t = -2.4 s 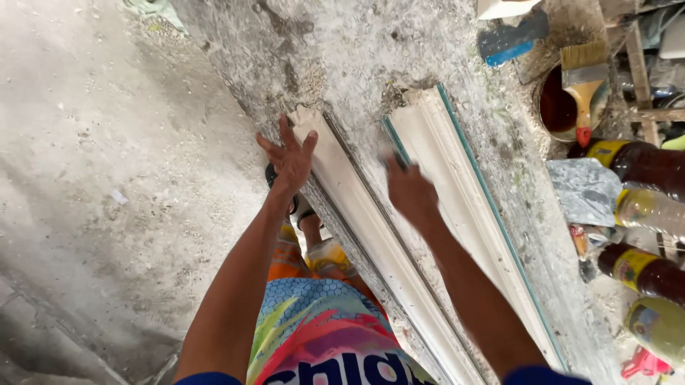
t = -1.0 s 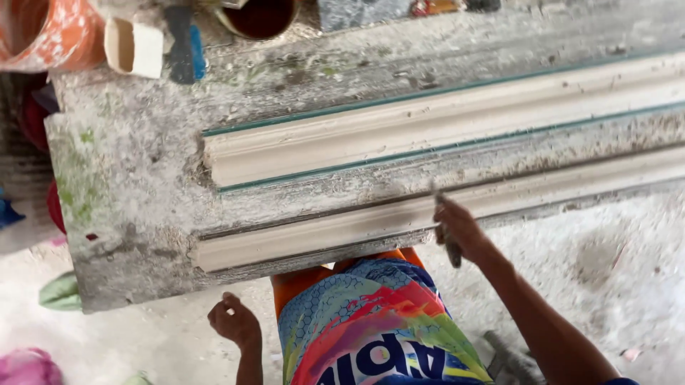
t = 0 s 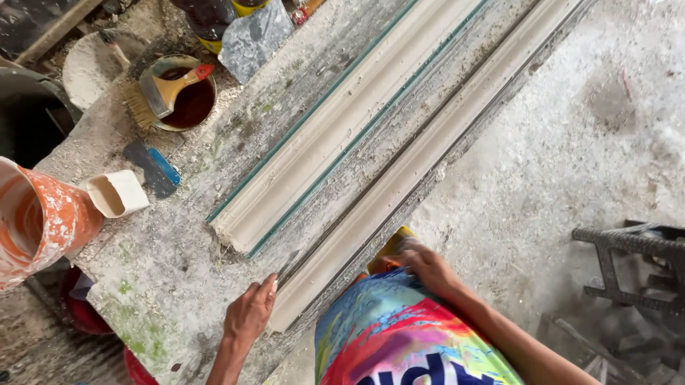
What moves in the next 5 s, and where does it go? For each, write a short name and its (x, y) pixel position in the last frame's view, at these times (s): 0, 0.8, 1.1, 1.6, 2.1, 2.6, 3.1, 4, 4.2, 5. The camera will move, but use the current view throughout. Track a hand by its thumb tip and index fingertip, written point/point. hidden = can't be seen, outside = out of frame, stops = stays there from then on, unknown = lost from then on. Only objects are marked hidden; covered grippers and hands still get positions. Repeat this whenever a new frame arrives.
utility knife: (278, 279) (316, 245) (369, 181) (453, 92) (487, 57) (471, 71) outside outside outside outside
left hand: (271, 290)/(273, 273) (314, 250)/(316, 238) (366, 185)/(362, 185) (447, 95)/(441, 97) (485, 57)/(477, 60) (470, 69)/(465, 66) outside outside outside outside
right hand: (410, 254)/(404, 252) (478, 258)/(470, 253) (503, 250)/(496, 246) (516, 144)/(506, 144) (553, 154)/(545, 156) (550, 165)/(542, 166) (601, 69)/(591, 74) (640, 4)/(626, 10) outside outside

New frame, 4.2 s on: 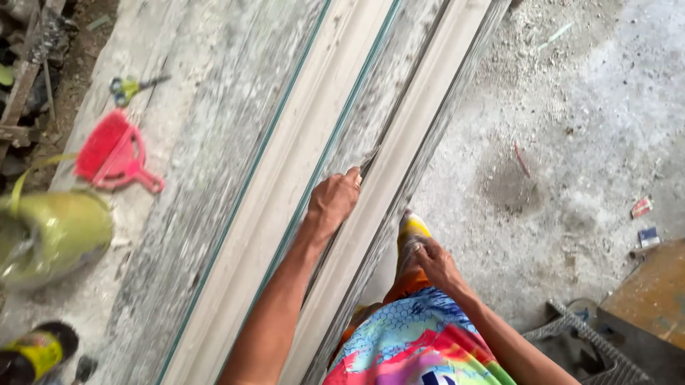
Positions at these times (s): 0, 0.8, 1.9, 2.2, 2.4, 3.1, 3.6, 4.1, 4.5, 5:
utility knife: (362, 168) (370, 151) outside outside outside outside outside outside outside outside
left hand: (356, 182)/(355, 170) (365, 157)/(363, 151) outside (453, 4)/outside outside (447, 57)/(426, 56) outside outside outside outside
right hand: (419, 247)/(417, 238) (488, 168)/(482, 166) (549, 31)/(539, 36) (518, 19)/(502, 26) outside/(451, 5) outside outside outside outside outside

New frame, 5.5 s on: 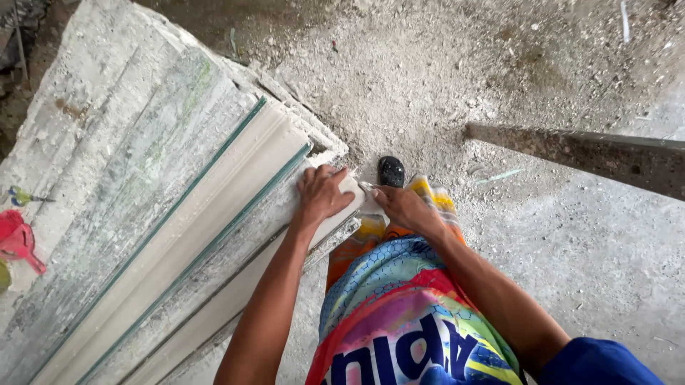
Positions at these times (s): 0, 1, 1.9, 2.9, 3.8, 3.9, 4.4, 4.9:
utility knife: (371, 190) (360, 163) (318, 147) (304, 137) (290, 118) (280, 109) (280, 71) (354, 150)
left hand: (351, 201)/(344, 172) (318, 158)/(305, 132) (307, 165)/(253, 119) (306, 167)/(252, 121) (307, 168)/(254, 124) (307, 168)/(255, 124) (305, 168)/(254, 123) (332, 109)/(324, 107)
right hand: (375, 192)/(374, 189) (358, 164)/(363, 157) (318, 137)/(318, 141) (298, 125)/(310, 144) (289, 117)/(294, 119) (276, 105)/(281, 105) (278, 68)/(285, 80) (353, 147)/(359, 155)

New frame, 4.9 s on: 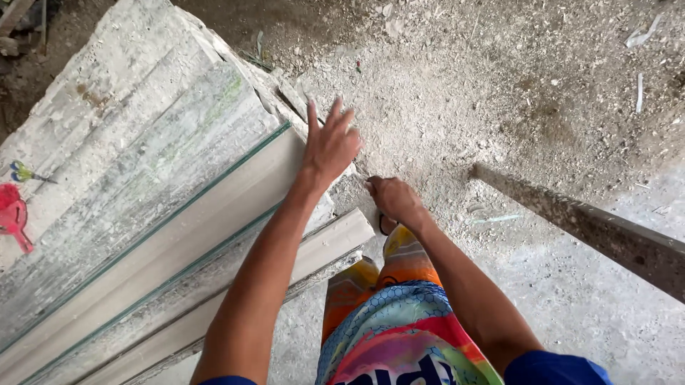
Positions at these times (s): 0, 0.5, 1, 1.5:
utility knife: (368, 184) (381, 182) (269, 107) (163, 212)
left hand: (354, 144)/(346, 141) (255, 247)/(245, 245) unknown
right hand: (368, 182)/(372, 189) (381, 188)/(374, 174) (263, 87)/(260, 94) (163, 224)/(163, 207)

